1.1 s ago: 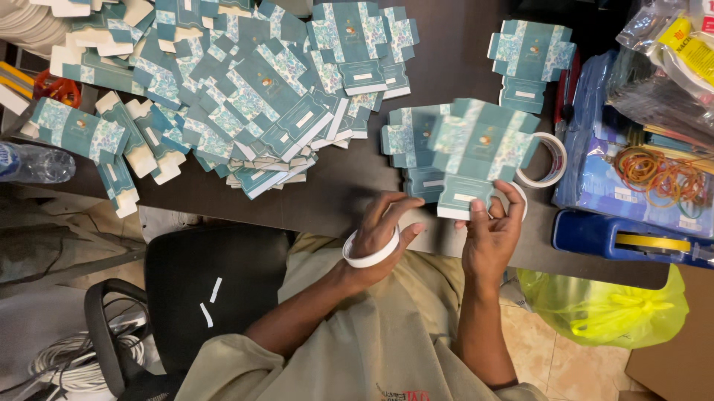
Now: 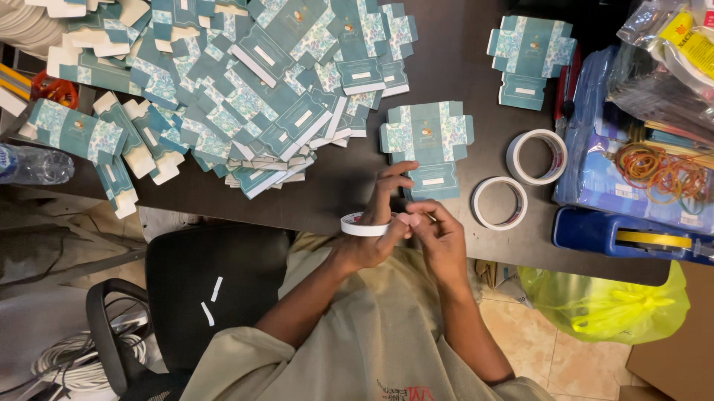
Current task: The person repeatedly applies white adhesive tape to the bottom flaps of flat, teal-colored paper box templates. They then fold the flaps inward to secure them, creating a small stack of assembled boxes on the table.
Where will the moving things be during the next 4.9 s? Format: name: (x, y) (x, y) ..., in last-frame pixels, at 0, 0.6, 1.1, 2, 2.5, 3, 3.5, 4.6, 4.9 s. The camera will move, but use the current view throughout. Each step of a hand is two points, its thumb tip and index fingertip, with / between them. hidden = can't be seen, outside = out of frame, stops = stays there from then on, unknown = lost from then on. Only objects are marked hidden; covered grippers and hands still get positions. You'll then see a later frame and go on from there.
white adhesive tape roll: (367, 224) (379, 209) (399, 207) (401, 207) (377, 201) (371, 200) (373, 202) (368, 211) (359, 215)
left hand: (408, 213)/(413, 186) (430, 192)/(427, 187) (447, 198)/(441, 191) (447, 199)/(440, 191) (419, 187)/(430, 175) (414, 187)/(427, 173) (415, 187)/(429, 173) (397, 207)/(427, 180) (408, 197)/(420, 179)
right hand: (410, 217)/(407, 206) (487, 196)/(486, 185) (466, 194)/(462, 181) (468, 189)/(463, 181) (456, 187)/(461, 181) (457, 187)/(462, 181) (443, 192)/(463, 173) (412, 192)/(426, 167) (435, 188)/(428, 167)

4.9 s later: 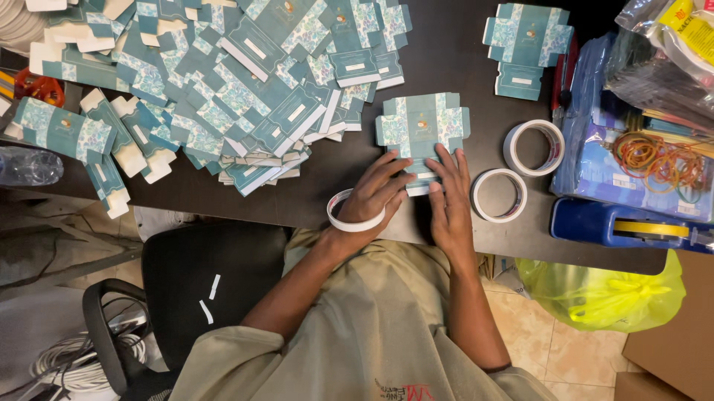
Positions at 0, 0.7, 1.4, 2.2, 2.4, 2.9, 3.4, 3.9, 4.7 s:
teal paper box template: (423, 136) (423, 137) (367, 79) (314, 59) stops
white adhesive tape roll: (356, 211) (380, 202) (281, 144) (349, 207) (367, 217) (365, 215) (360, 208) (357, 217) (380, 212)
left hand: (405, 192)/(417, 174) (423, 196)/(417, 176) (331, 103)/(343, 97) (400, 195)/(397, 161) (413, 208)/(406, 168) (415, 202)/(398, 180) (408, 201)/(394, 171) (407, 202)/(396, 180) (442, 214)/(438, 207)
right hand: (432, 183)/(425, 161) (482, 183)/(469, 169) (482, 185)/(470, 173) (440, 183)/(447, 167) (446, 185)/(445, 168) (437, 197)/(446, 172) (434, 199)/(455, 173) (438, 204)/(458, 181) (456, 206)/(462, 199)

